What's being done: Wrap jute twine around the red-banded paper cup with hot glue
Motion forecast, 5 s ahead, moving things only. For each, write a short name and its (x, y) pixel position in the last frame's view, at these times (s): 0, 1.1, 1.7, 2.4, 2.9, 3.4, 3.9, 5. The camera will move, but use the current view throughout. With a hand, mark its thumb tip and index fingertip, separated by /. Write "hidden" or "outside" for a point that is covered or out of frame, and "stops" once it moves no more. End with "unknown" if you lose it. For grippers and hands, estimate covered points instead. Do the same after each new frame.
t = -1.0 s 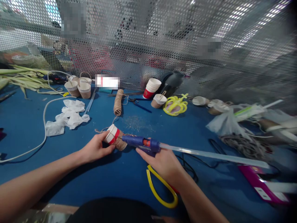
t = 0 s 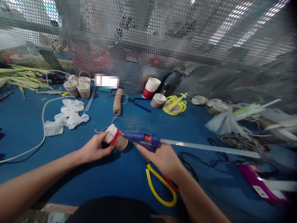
blue hot glue gun: (143, 139) (142, 142) (143, 139) (141, 144) (139, 147) (142, 140) (142, 136) (142, 121)
left hand: (114, 146)/(117, 141) (114, 146)/(117, 139) (114, 147)/(118, 136) (114, 145)/(117, 135) (115, 144)/(118, 133) (115, 146)/(118, 134) (114, 146)/(117, 134) (115, 152)/(120, 139)
right hand: (139, 144)/(137, 140) (139, 146)/(136, 143) (139, 144)/(137, 139) (138, 147)/(136, 144) (137, 150)/(138, 152) (139, 145)/(137, 143) (138, 141)/(136, 135) (136, 121)/(139, 119)

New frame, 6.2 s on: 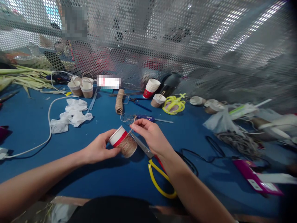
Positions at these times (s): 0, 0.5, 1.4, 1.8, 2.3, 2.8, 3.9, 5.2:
red-banded paper cup wrapped in twine: (123, 141) (124, 141) (124, 142) (124, 137) (120, 139) (123, 151) (124, 146) (127, 149)
loose strand of jute twine: (130, 128) (131, 126) (128, 127) (119, 121) (119, 121) (113, 128) (114, 129) (110, 130)
left hand: (121, 149)/(124, 140) (120, 149)/(123, 141) (120, 150)/(123, 141) (121, 152)/(124, 139) (122, 145)/(121, 142) (124, 156)/(122, 155) (124, 157)/(125, 149) (125, 152)/(126, 148)
right hand: (131, 125)/(133, 125) (130, 127)/(132, 128) (129, 127)/(129, 130) (127, 142)/(128, 129) (124, 144)/(122, 131) (115, 130)/(110, 127) (115, 128)/(111, 130) (106, 128)/(107, 133)

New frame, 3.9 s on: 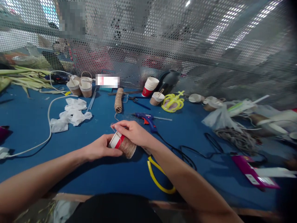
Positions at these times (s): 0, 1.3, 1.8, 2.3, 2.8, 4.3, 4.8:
red-banded paper cup wrapped in twine: (123, 144) (126, 146) (122, 135) (121, 137) (130, 154) (119, 132) (119, 131)
blue hot glue gun: (147, 119) (147, 119) (147, 117) (157, 109) (124, 108) (143, 131) (143, 134)
loose strand of jute twine: (113, 126) (109, 128) (117, 118) (117, 118) (117, 127) (114, 117) (114, 117)
left hand: (123, 154)/(124, 146) (124, 149)/(126, 146) (120, 141)/(121, 137) (121, 142)/(123, 138) (126, 158)/(129, 157) (118, 137)/(121, 135) (119, 137)/(122, 133)
right hand: (114, 126)/(110, 128) (106, 126)/(106, 131) (149, 122)/(151, 122) (154, 121)/(155, 120) (120, 123)/(118, 123) (140, 138)/(138, 135) (142, 139)/(138, 137)

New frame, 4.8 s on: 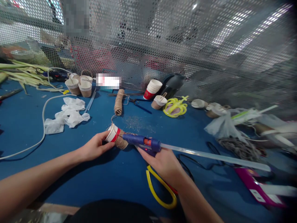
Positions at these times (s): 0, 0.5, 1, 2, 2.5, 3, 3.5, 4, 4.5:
blue hot glue gun: (143, 143) (143, 145) (143, 145) (144, 141) (146, 140) (147, 137) (147, 138) (146, 143) (147, 135)
left hand: (117, 143)/(120, 138) (117, 143)/(121, 138) (117, 143)/(121, 137) (116, 144)/(120, 136) (115, 144)/(120, 134) (114, 144)/(119, 136) (114, 145)/(119, 134) stops

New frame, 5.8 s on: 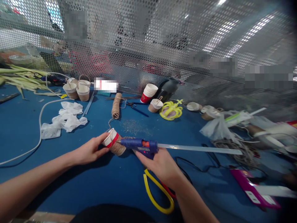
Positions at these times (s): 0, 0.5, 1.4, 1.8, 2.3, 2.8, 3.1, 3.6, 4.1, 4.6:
red-banded paper cup wrapped in twine: (114, 142) (115, 142) (115, 142) (115, 142) (118, 144) (116, 146) (116, 146) (119, 149) (120, 153) (120, 152)
blue hot glue gun: (141, 146) (141, 138) (142, 141) (143, 134) (145, 125) (146, 129) stops
loose strand of jute twine: (110, 124) (110, 124) (110, 124) (110, 124) (110, 124) (110, 124) (110, 124) (126, 133) (128, 135) (125, 133)
left hand: (111, 149)/(117, 136) (110, 149)/(116, 136) (111, 148)/(116, 135) (111, 148)/(116, 138) (109, 151)/(112, 152) (110, 155)/(117, 155) (107, 155)/(115, 157) (112, 156)/(116, 152) (114, 159)/(121, 152) (113, 159)/(116, 157)
right hand: (138, 150)/(133, 143) (138, 144)/(136, 145) (138, 146)/(136, 142) (138, 142)/(147, 156) (145, 125)/(148, 133) (110, 145)/(119, 138) (108, 148)/(119, 146) (126, 134)/(125, 137) (127, 133)/(128, 136) (125, 135)/(127, 138)

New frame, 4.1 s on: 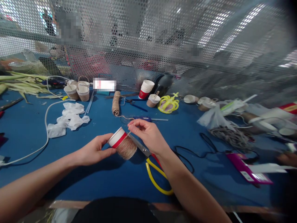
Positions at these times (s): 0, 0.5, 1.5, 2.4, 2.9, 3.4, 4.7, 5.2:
red-banded paper cup wrapped in twine: (123, 144) (123, 143) (121, 133) (120, 131) (116, 134) (115, 138) (126, 166) (125, 161)
loose strand of jute twine: (129, 129) (126, 127) (114, 118) (107, 128) (113, 121) (113, 121) (99, 130) (101, 131)
left hand: (118, 149)/(124, 143) (117, 150)/(120, 148) (117, 148)/(120, 134) (105, 126)/(105, 127) (115, 139)/(114, 134) (116, 142)/(117, 135) (123, 172)/(124, 175) (123, 170)/(123, 171)
right hand: (128, 126)/(129, 129) (127, 128)/(129, 131) (123, 143)/(125, 126) (123, 140)/(125, 126) (121, 143)/(120, 129) (118, 150)/(119, 132) (90, 124)/(92, 126) (101, 130)/(111, 132)

